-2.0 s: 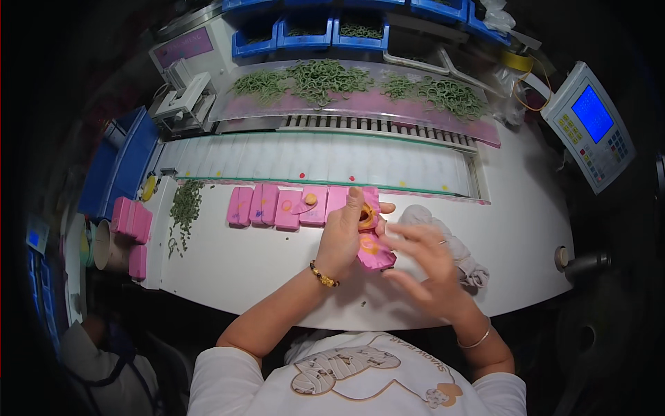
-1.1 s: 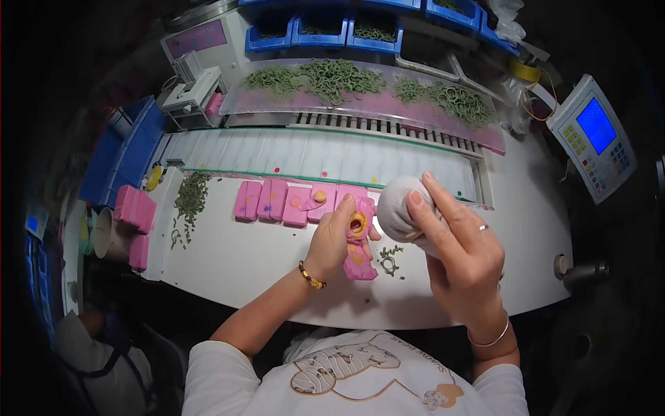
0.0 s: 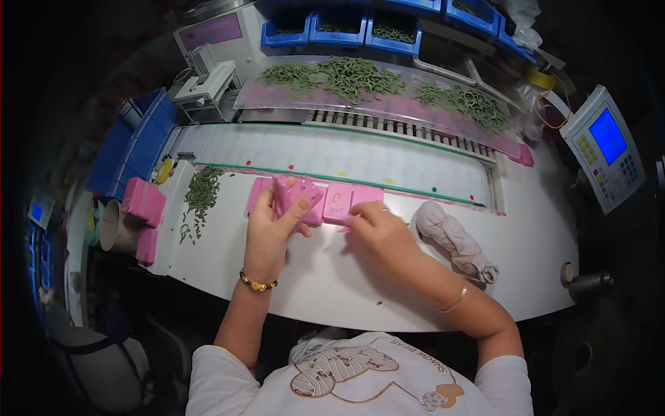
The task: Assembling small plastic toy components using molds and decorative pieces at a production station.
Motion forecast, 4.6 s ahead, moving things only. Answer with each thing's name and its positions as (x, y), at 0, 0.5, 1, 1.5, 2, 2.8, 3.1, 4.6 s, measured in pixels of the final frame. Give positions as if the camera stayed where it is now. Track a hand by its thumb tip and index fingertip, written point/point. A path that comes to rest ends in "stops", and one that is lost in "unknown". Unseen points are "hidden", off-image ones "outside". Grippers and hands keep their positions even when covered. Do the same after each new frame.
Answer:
pink rubber mold with round socket: (297, 199) (356, 208) (381, 218) (395, 223) (402, 225) (401, 234) (402, 233) (405, 244)
pink and orange mold plug: (346, 226) (429, 218) (426, 210) (397, 232) (410, 227) (402, 235) stops
left hand: (305, 203)/(296, 184) (358, 227)/(358, 179) (373, 239)/(384, 195) (397, 246)/(398, 197) (393, 246)/(403, 203) (404, 257)/(401, 207) (410, 258)/(405, 206) (389, 233)/(399, 226)
right hand: (362, 234)/(356, 222) (433, 211)/(433, 209) (419, 209)/(425, 198) (402, 236)/(404, 226) (397, 233)/(407, 213) (412, 215)/(402, 216) (413, 223)/(402, 223) (404, 252)/(408, 231)

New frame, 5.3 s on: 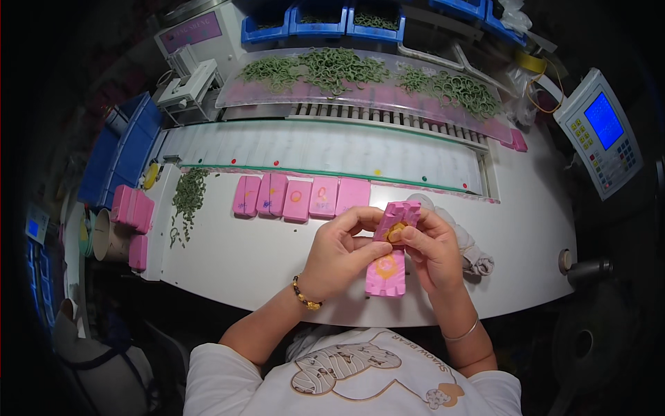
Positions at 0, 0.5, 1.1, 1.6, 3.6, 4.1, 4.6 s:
pink rubber mold with round socket: (392, 248) (397, 242) (391, 232) (389, 235) (356, 209) (278, 147) (265, 145)
left hand: (387, 248)/(388, 216) (379, 245)/(384, 226) (369, 222)/(382, 221) (382, 239)/(384, 226) (365, 233)/(361, 203) (276, 146)/(266, 140) (283, 142)/(273, 128)
right hand: (404, 230)/(401, 212) (399, 245)/(403, 225) (404, 233)/(398, 222) (390, 245)/(399, 228) (373, 219)/(375, 186) (366, 219)/(376, 176) (362, 223)/(364, 179)

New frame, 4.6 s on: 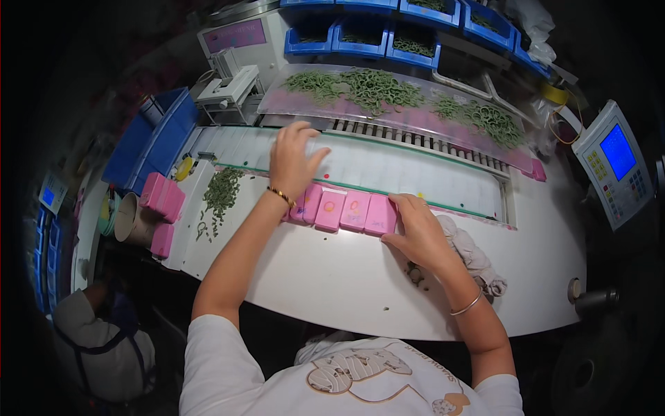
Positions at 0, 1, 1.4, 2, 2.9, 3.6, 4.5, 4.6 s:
pink rubber mold with round socket: (309, 154) (273, 142) (273, 142) (273, 142) (273, 142) (273, 142) hidden hidden
wide pink rubber mold: (381, 214) (381, 214) (381, 214) (382, 214) (397, 245) (382, 235) (382, 241) (378, 253)
green molded decorative piece: hidden hidden hidden hidden hidden (380, 226) (407, 245) (417, 232)
left hand: (322, 153)/(313, 139) (368, 259)/(404, 255) (364, 255)/(395, 249) (369, 298)/(388, 290) (396, 283)/(407, 219) (366, 200)/(390, 202) (369, 199)/(383, 217) (369, 202)/(382, 219)
right hand: (389, 237)/(395, 196) (403, 275)/(407, 262) (400, 277)/(404, 262) (384, 238)/(394, 194) (394, 272)/(407, 232) (386, 278)/(386, 258) (423, 248)/(426, 241) (433, 235)/(437, 229)

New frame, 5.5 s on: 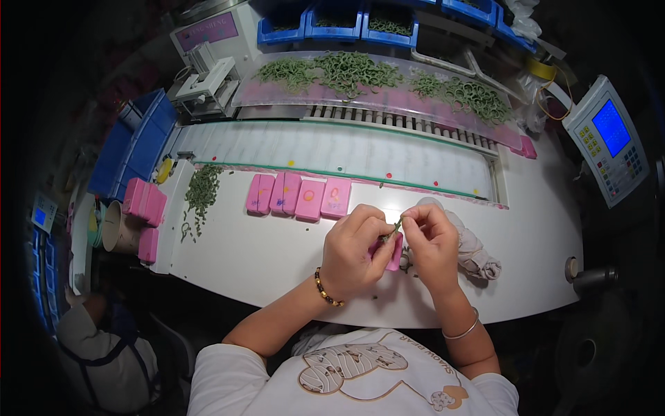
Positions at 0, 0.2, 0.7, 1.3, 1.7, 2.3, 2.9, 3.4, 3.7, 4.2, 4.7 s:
gray cloth powder pouch: (465, 244) (465, 244) (465, 244) (465, 244) (465, 244) (465, 244) (445, 228) (422, 227) (406, 220) (403, 257) (434, 254)
wide pink rubber mold: (390, 251) (385, 247) (368, 243) (367, 253) (366, 251) (398, 219) (384, 234) (381, 253) (377, 246) (366, 225) (351, 203)
green molded decorative piece: (394, 230) (391, 225) (399, 210) (456, 92) hidden hidden hidden hidden hidden hidden hidden
left hand: (390, 237)/(387, 231) (384, 230)/(383, 225) (384, 226)/(379, 201) (377, 218)/(378, 212) (373, 213)/(376, 210) (377, 187)/(413, 202) (375, 187)/(410, 207) (369, 194)/(397, 208) (363, 185)/(394, 206) (342, 193)/(382, 193) (318, 193)/(347, 170)
right hand: (406, 222)/(407, 218) (412, 216)/(410, 213) (415, 209)/(416, 208) (442, 89)/(446, 92) (456, 90)/(458, 88) (408, 252)/(398, 229) (452, 243)/(439, 212) (424, 242)/(400, 211) (413, 247)/(383, 217) (414, 274)/(382, 250) (444, 273)/(420, 241)

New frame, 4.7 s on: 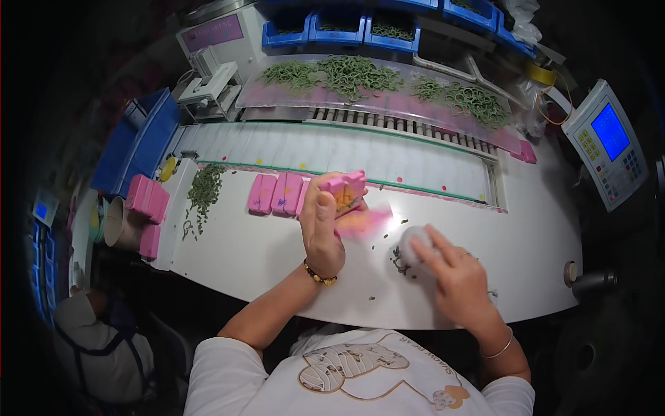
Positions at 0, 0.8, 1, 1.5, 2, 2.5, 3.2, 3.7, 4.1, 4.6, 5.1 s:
gray cloth powder pouch: (431, 257) (464, 251) (464, 251) (464, 251) (464, 251) (464, 251) (464, 251) (464, 251) (464, 251) (461, 241) (462, 243)
wide pink rubber mold: (351, 206) (399, 242) (417, 214) (345, 144) (308, 138) (274, 134) stops
pink rubber mold with orange circle: (306, 198) (306, 198) (306, 198) (306, 198) hidden hidden (310, 199) (315, 201) (323, 201) stops
small pink rubber mold with blue scribble: (261, 194) (261, 194) (261, 194) (261, 194) (261, 194) (261, 194) (271, 196) (277, 197) (272, 194) stops
left hand: (318, 194)/(347, 173) (399, 253)/(398, 228) (399, 241)/(379, 208) (358, 158)/(342, 142) (340, 159)/(324, 136) (322, 213)/(320, 184) (300, 223)/(304, 167) (294, 224)/(281, 175) (340, 233)/(337, 198) (420, 246)/(415, 216) (422, 242)/(410, 198)
right hand: (442, 276)/(418, 244) (413, 251)/(420, 234) (421, 226)/(432, 216) (466, 210)/(474, 185) (537, 200)/(546, 186) (582, 191)/(593, 180) (516, 228)/(515, 210) (345, 225)/(344, 185) (385, 190)/(390, 165) (449, 240)/(460, 205) (457, 256)/(465, 216)

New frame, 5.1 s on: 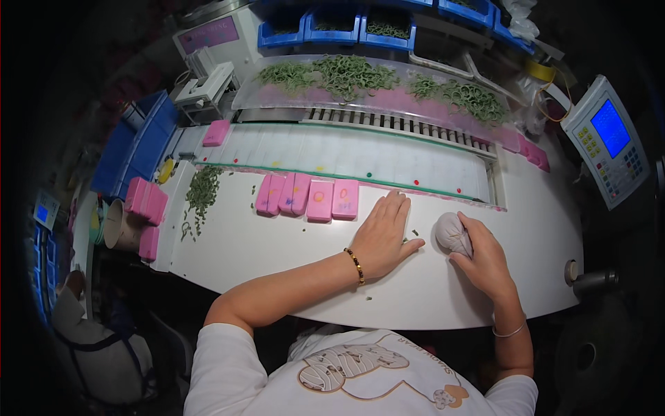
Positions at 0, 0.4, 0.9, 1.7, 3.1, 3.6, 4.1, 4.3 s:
gray cloth powder pouch: (461, 242) (476, 239) (476, 237) (485, 253) stops
pink rubber mold with red mark and blue number: (345, 199) (345, 199) (345, 199) (345, 199) (387, 229) (391, 234) (392, 220) (369, 227)
left hand: (421, 241)/(408, 198) (419, 254)/(424, 220) (411, 283)/(432, 264) (333, 296)/(346, 283) (378, 228)/(394, 207) (396, 267)/(404, 208) (392, 219)/(388, 195) (355, 175)/(376, 201)
right hand: (456, 256)/(464, 215) (470, 249)/(481, 214) (469, 246)/(479, 213) (443, 239)/(447, 206) (377, 261)/(403, 193) (397, 251)/(406, 220) (405, 242)/(414, 214) (369, 273)/(376, 250)

